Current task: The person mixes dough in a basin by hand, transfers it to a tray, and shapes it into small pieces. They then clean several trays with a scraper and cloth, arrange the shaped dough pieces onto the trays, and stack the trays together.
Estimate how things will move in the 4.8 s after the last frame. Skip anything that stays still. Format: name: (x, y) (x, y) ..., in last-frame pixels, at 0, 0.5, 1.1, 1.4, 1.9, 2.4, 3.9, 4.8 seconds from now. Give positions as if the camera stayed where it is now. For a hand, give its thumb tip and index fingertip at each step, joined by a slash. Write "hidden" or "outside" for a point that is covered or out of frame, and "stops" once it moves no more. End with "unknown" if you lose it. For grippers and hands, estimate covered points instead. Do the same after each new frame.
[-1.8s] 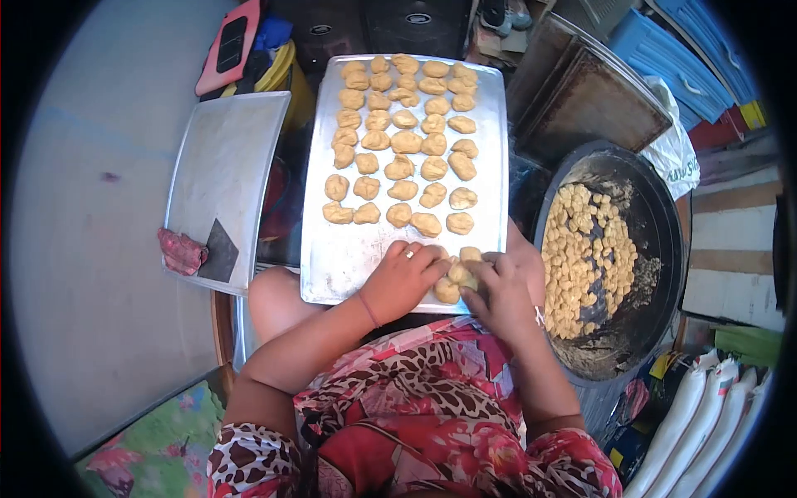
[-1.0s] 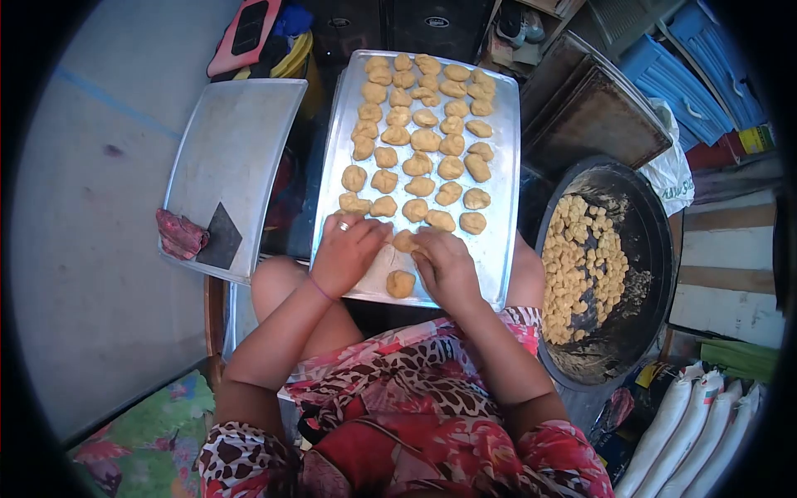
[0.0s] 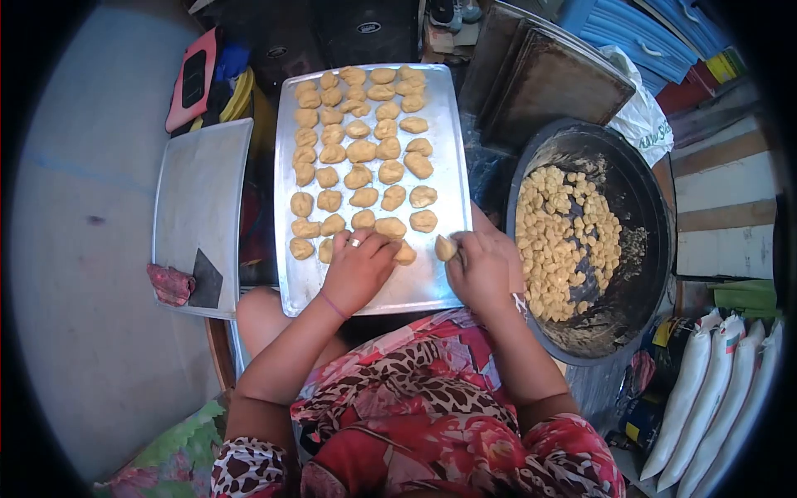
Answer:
yellow dough piece: (445, 248) (424, 242) stops
handful of yellow dough pieces: hidden hidden hidden (555, 284) (543, 302) (333, 324) (323, 333) (355, 345)
yellow dough piece: hidden hidden hidden hidden hidden (354, 274) (308, 275) (308, 275)
left hand: (394, 266)/(397, 243) (414, 263)/(409, 219) (541, 327)/(549, 286) (525, 334)/(534, 294) (480, 312)/(496, 293) (300, 301)/(322, 292) (300, 308)/(323, 297) (346, 322)/(368, 304)
right hand: (457, 259)/(458, 247) (433, 256)/(429, 244) (511, 280)/(522, 263) (551, 285)/(558, 273) (539, 305)/(545, 288) (344, 296)/(340, 260) (325, 317)/(320, 296) (399, 287)/(399, 269)

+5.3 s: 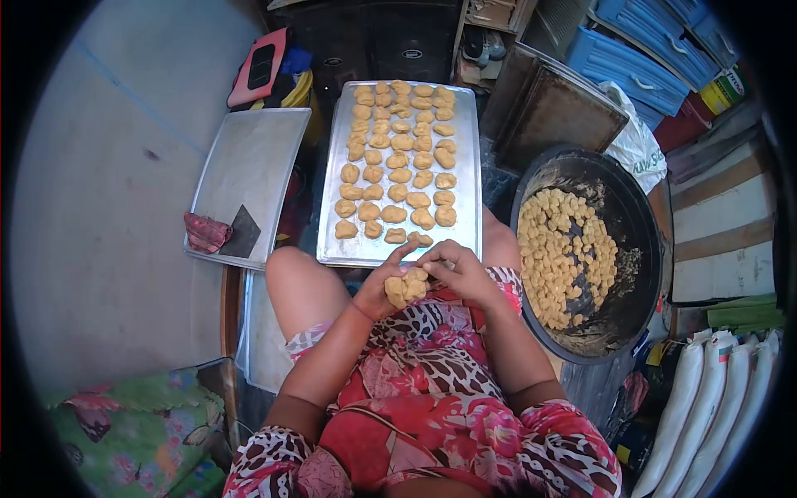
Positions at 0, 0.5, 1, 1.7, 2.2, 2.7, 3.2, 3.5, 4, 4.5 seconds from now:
handful of yellow dough pieces: (405, 289) (405, 292) (400, 290) (391, 295) (388, 287) (572, 267) hidden hidden hidden hidden
yellow dough piece: (420, 273) (446, 240) stops
left hand: (403, 267)/(420, 241) (404, 272)/(425, 247) (397, 270)/(420, 250) (387, 275)/(411, 259) (374, 260)/(393, 260) (519, 270)/(531, 265) (360, 194)/(338, 169) (353, 173)/(335, 150) (365, 123)/(350, 105) unknown
right hand: (426, 270)/(419, 257) (454, 238)/(452, 232) (452, 223)/(452, 203) (441, 124)/(450, 111) (403, 215)/(403, 181) (556, 256)/(579, 244) (441, 211)/(461, 175) (434, 166)/(453, 138) (423, 127)/(448, 113) (421, 104)/(444, 89)

